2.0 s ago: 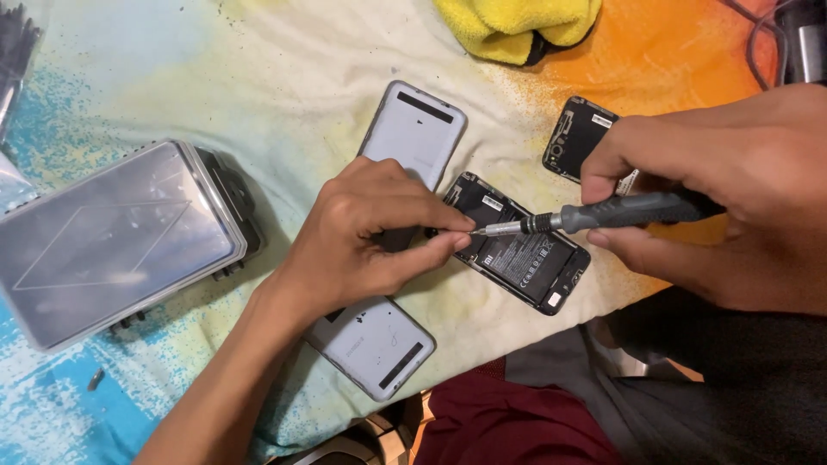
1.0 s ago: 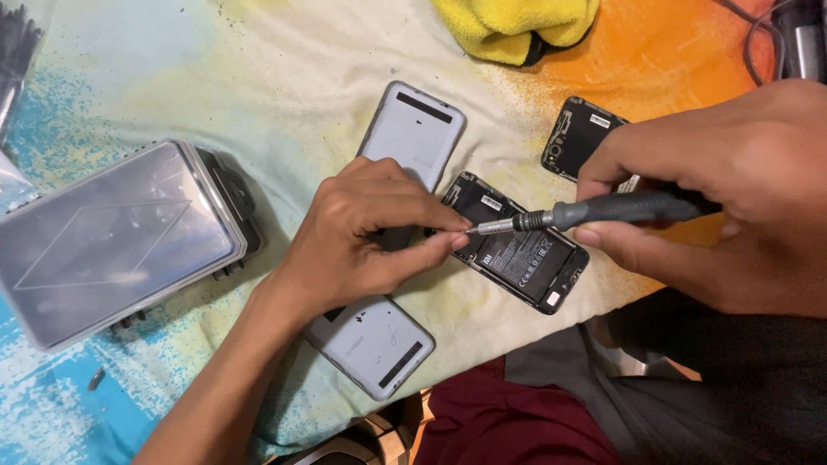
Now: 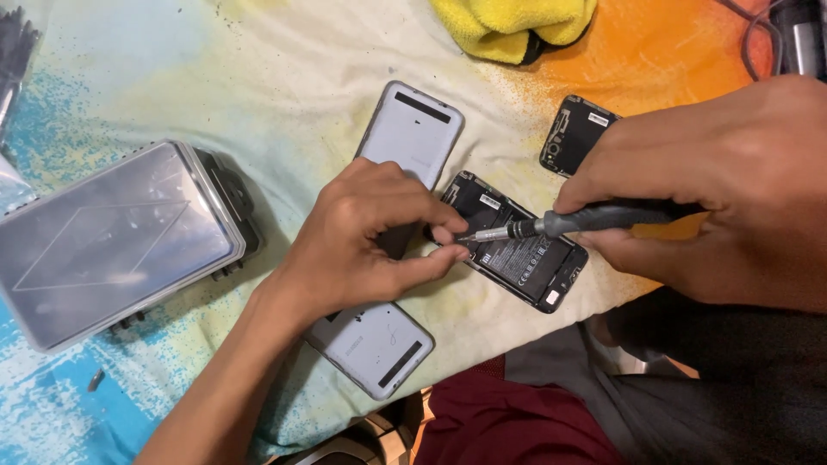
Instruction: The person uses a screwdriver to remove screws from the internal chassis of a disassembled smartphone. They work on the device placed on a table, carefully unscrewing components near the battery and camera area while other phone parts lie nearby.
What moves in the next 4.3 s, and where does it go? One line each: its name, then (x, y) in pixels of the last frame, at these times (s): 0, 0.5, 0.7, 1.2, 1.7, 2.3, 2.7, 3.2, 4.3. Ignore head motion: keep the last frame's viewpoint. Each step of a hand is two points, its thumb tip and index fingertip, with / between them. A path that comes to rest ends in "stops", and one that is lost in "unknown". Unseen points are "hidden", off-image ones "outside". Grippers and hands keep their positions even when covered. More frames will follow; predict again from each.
gray precision screwdriver: (585, 221) (583, 220) (582, 221) (581, 190) (550, 195) (537, 199) (519, 195) (519, 188) (517, 183)
left hand: (469, 254)/(464, 235) (467, 249)/(462, 242) (468, 247)/(463, 240) (417, 202)/(448, 155) (400, 173)/(419, 134) (398, 179)/(425, 143) (401, 180)/(429, 147) stops
right hand: (567, 233)/(563, 217) (569, 234)/(561, 214) (564, 235)/(556, 214) (554, 205)/(559, 175) (542, 213)/(535, 184) (533, 218)/(525, 190) (519, 222)/(551, 187) (517, 209)/(536, 168) (487, 211)/(570, 193)

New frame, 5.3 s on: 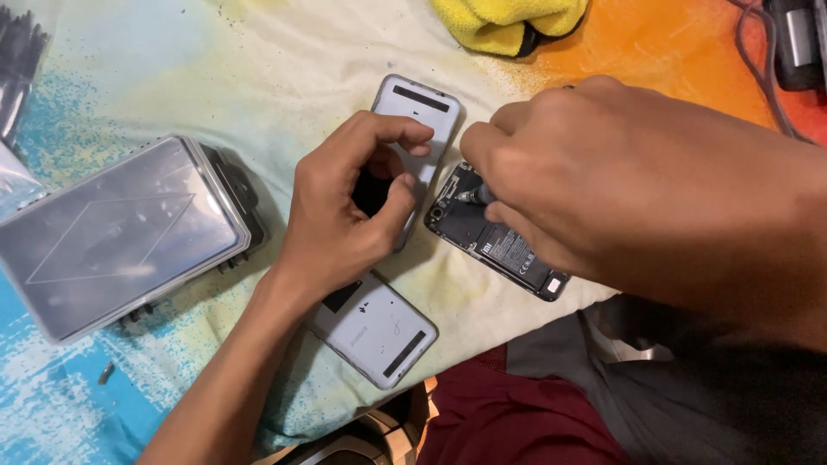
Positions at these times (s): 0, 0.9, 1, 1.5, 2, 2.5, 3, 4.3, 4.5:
left hand: (403, 174)/(428, 138) (402, 175)/(427, 140) (403, 176)/(428, 140) (403, 175)/(429, 140) (404, 175)/(430, 139) (404, 173)/(429, 138) (404, 175)/(429, 137) (392, 166)/(414, 129) (389, 166)/(410, 130)
right hand: (497, 207)/(529, 188) (476, 203)/(559, 196) (503, 209)/(525, 169) (501, 206)/(533, 183) (481, 203)/(549, 189) (514, 200)/(518, 165) (498, 199)/(527, 181) (489, 203)/(544, 172) (490, 208)/(547, 171)

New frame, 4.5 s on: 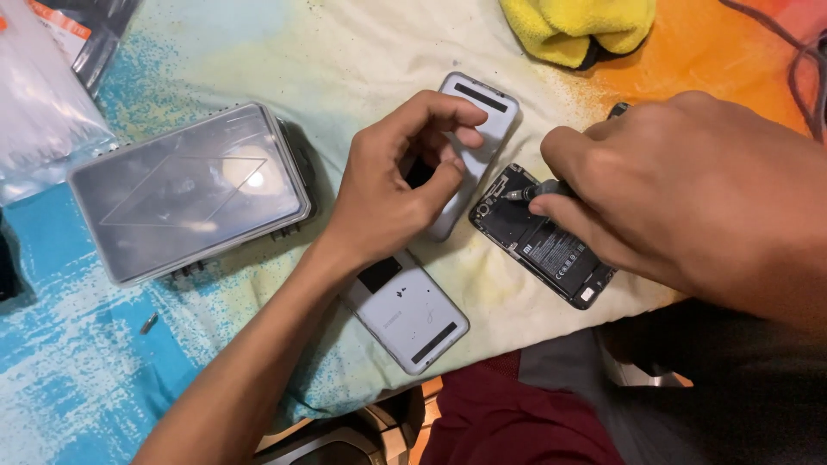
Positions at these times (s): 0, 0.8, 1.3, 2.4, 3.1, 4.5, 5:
gray precision screwdriver: (545, 190) (478, 281) (472, 278) (654, 201) (646, 194) hidden hidden
left hand: (452, 156)/(481, 123) (439, 136)/(463, 110) (440, 138)/(465, 111) (510, 215)/(514, 192) (525, 215)/(522, 204) (517, 212)/(510, 214) (520, 217)/(513, 221)
right hand: (540, 209)/(601, 180) (474, 313)/(510, 279) (467, 306)/(499, 273) (616, 221)/(660, 191) (604, 209)/(650, 185) unknown

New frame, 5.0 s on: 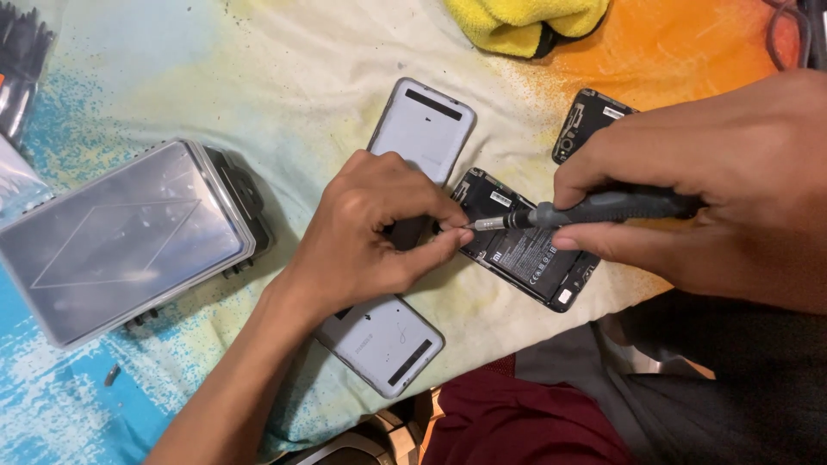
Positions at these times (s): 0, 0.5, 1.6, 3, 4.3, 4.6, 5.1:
gray precision screwdriver: hidden (592, 224) (563, 243) (502, 254) (508, 246) (516, 250) (522, 252)
left hand: (474, 230)/(468, 234) (432, 195)/(461, 180) (418, 168)/(442, 160) (422, 173)/(446, 164) (409, 161)/(434, 155) (395, 157)/(419, 144) (386, 158)/(413, 142)

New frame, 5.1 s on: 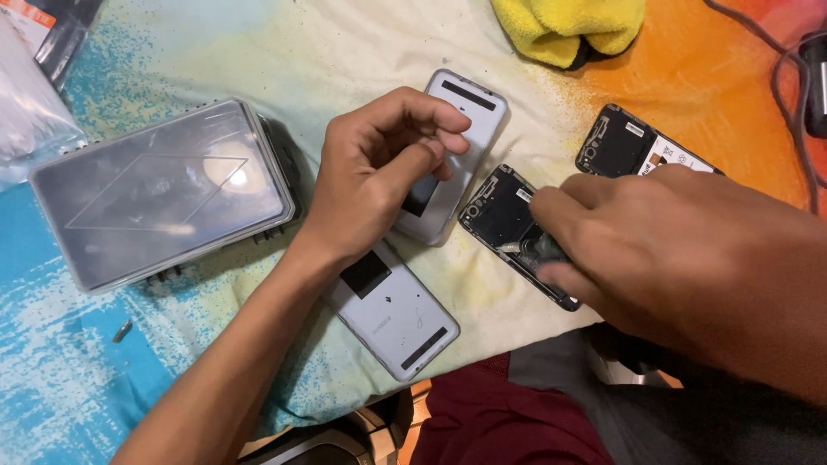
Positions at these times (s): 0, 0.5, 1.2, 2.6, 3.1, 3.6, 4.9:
gray precision screwdriver: (544, 248) (542, 253) (540, 242) (527, 248) stops
right hand: (554, 273)/(570, 239) (584, 266)/(575, 251) (535, 271)/(589, 250) (599, 263)/(573, 254) (531, 268)/(579, 257) (528, 272)/(581, 270) (523, 272)/(585, 261)

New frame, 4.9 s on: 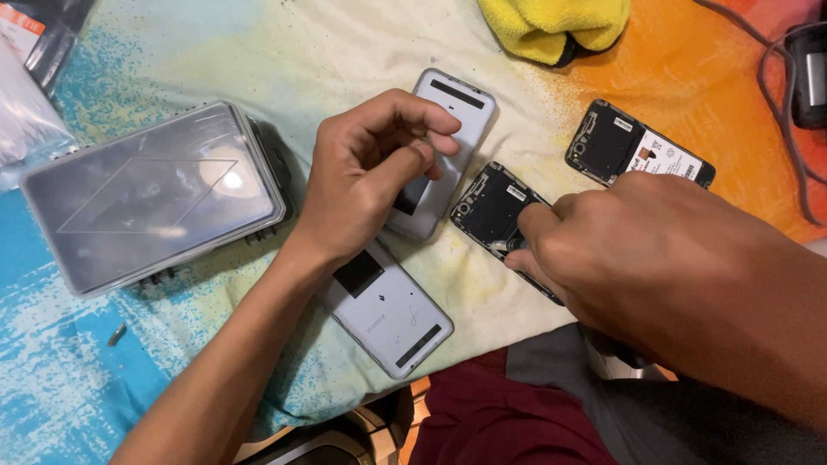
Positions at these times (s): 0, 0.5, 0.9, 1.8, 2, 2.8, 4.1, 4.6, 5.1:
gray precision screwdriver: (517, 242) (514, 246) (515, 241) (515, 245) (515, 243) (446, 289) (443, 285) (557, 234) (632, 195)
left hand: (420, 146)/(452, 132) (422, 146)/(453, 131) (420, 147)/(452, 130) (422, 147)/(452, 130) (421, 147)/(453, 130) (418, 149)/(448, 131) (420, 148)/(448, 131) (439, 167)/(469, 144) (502, 225)/(499, 194)
right hand: (515, 268)/(575, 256) (594, 268)/(567, 255) (518, 267)/(562, 246) (552, 269)/(567, 252) (517, 266)/(561, 248) (442, 316)/(482, 294) (442, 314)/(477, 289) (537, 260)/(557, 229) (596, 203)/(627, 193)

